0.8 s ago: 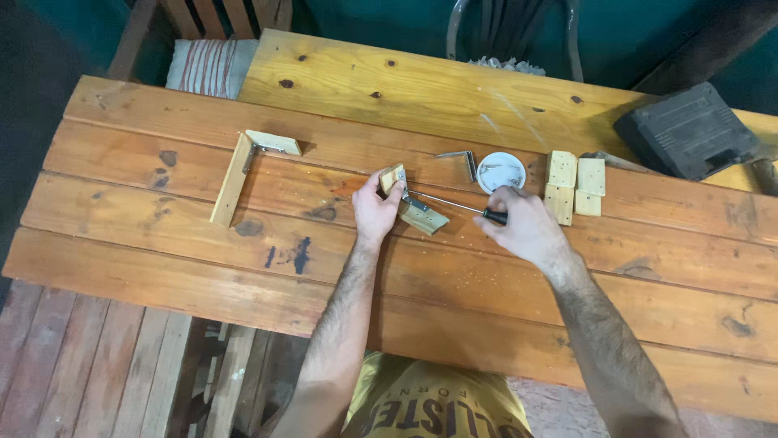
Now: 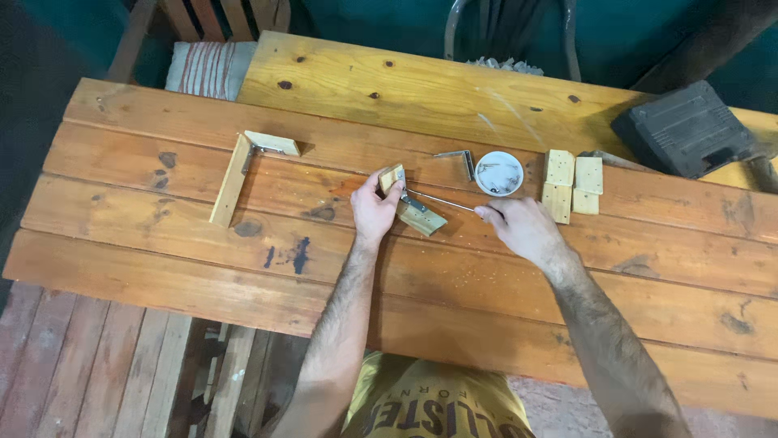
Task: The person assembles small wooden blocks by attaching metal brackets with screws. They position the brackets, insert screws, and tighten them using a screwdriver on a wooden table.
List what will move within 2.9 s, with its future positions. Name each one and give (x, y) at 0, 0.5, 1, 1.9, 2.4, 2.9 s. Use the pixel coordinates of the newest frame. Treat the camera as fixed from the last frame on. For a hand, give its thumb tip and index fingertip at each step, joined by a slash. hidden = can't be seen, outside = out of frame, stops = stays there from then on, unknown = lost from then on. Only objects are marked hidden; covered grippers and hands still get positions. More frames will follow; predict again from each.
right hand: (484, 211)/(486, 220) (479, 210)/(488, 214) (480, 212)/(486, 215) (480, 214)/(487, 227) (474, 226)/(484, 222) (471, 227)/(485, 223)

